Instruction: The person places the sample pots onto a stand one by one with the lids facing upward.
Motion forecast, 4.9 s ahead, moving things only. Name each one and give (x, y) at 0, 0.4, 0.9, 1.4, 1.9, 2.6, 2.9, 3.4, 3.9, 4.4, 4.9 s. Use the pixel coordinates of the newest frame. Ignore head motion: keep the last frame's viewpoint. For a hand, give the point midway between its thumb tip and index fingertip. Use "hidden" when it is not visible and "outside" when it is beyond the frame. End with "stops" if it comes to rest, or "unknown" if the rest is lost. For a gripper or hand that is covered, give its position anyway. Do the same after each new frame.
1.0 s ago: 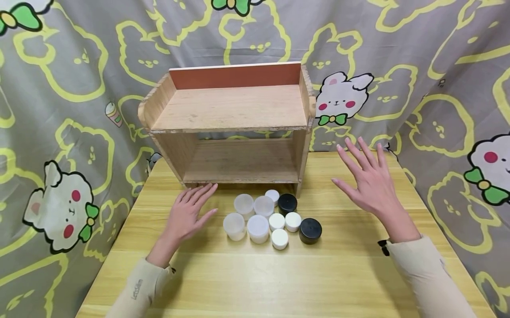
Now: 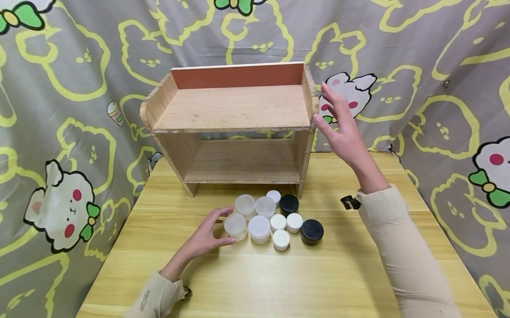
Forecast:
translucent plastic sample pot: (236, 227) (236, 227) (236, 226) (236, 226) (234, 221) (230, 198) (229, 181) (229, 158) (219, 128) (211, 99) (209, 78)
left hand: (234, 226) (235, 227) (236, 227) (237, 227) (234, 220) (229, 196) (228, 178) (226, 156) (214, 124) (206, 92) (204, 68)

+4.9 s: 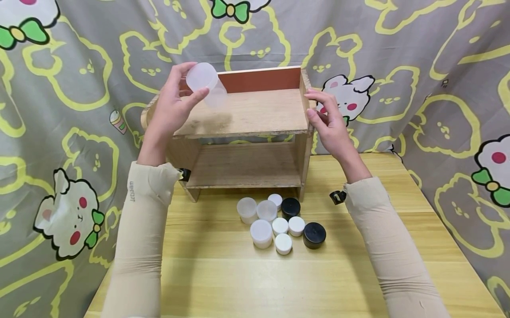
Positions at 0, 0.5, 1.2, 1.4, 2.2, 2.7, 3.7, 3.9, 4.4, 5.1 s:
translucent plastic sample pot: (206, 85) (201, 71) (192, 78) (191, 82) (193, 89) stops
left hand: (201, 75) (196, 60) (187, 67) (187, 71) (187, 76) (187, 76) (202, 76) (211, 89) (242, 140) (255, 192)

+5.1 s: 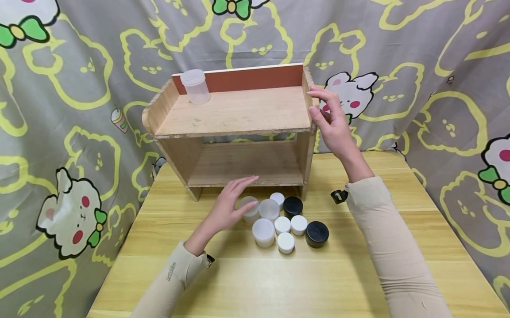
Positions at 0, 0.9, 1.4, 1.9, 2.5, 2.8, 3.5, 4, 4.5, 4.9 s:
translucent plastic sample pot: (249, 209) (249, 209) (249, 209) (249, 209) (248, 208) (247, 206) (245, 194) (241, 179) (232, 156) (218, 135)
left hand: (257, 191) (251, 206) (250, 207) (250, 207) (249, 205) (247, 203) (245, 193) (240, 179) (230, 156) (213, 133)

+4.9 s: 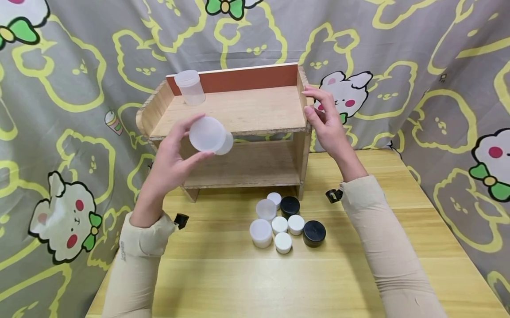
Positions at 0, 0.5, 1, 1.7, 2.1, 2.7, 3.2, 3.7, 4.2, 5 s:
translucent plastic sample pot: (211, 136) (191, 107) (182, 88) (180, 88) (179, 92) (181, 97) stops
left hand: (207, 134) (188, 99) (178, 78) (176, 76) (173, 80) (175, 83) (173, 84) (174, 85) (172, 86) (173, 94)

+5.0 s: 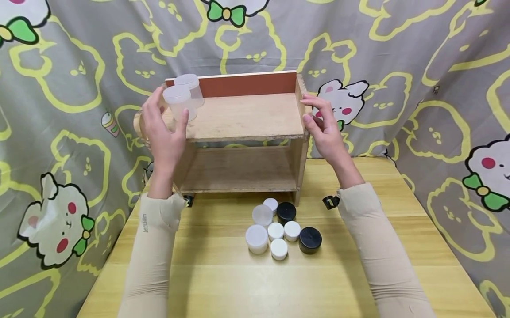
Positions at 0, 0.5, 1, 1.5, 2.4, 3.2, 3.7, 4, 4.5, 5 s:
translucent plastic sample pot: (257, 239) (257, 239) (257, 239) (257, 239) (257, 239) (257, 239) (257, 241) (257, 240) (255, 233) (251, 216)
left hand: (173, 97) (211, 141) (246, 192) (258, 222) (261, 241) (261, 242) (261, 243) (261, 241) (258, 234) (254, 215)

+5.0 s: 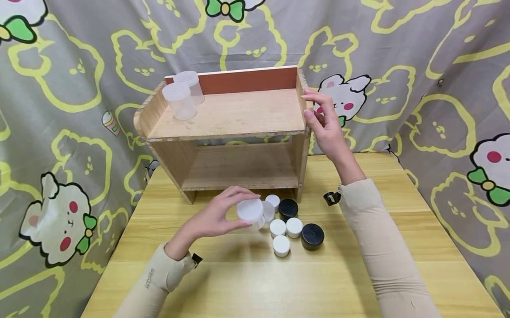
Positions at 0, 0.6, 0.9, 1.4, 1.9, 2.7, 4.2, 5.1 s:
translucent plastic sample pot: (252, 214) (243, 191) (236, 173) (223, 130) (216, 92) (209, 71) (216, 88) (216, 87)
left hand: (256, 213) (246, 189) (237, 171) (223, 124) (218, 83) (209, 58) (218, 73) (211, 76)

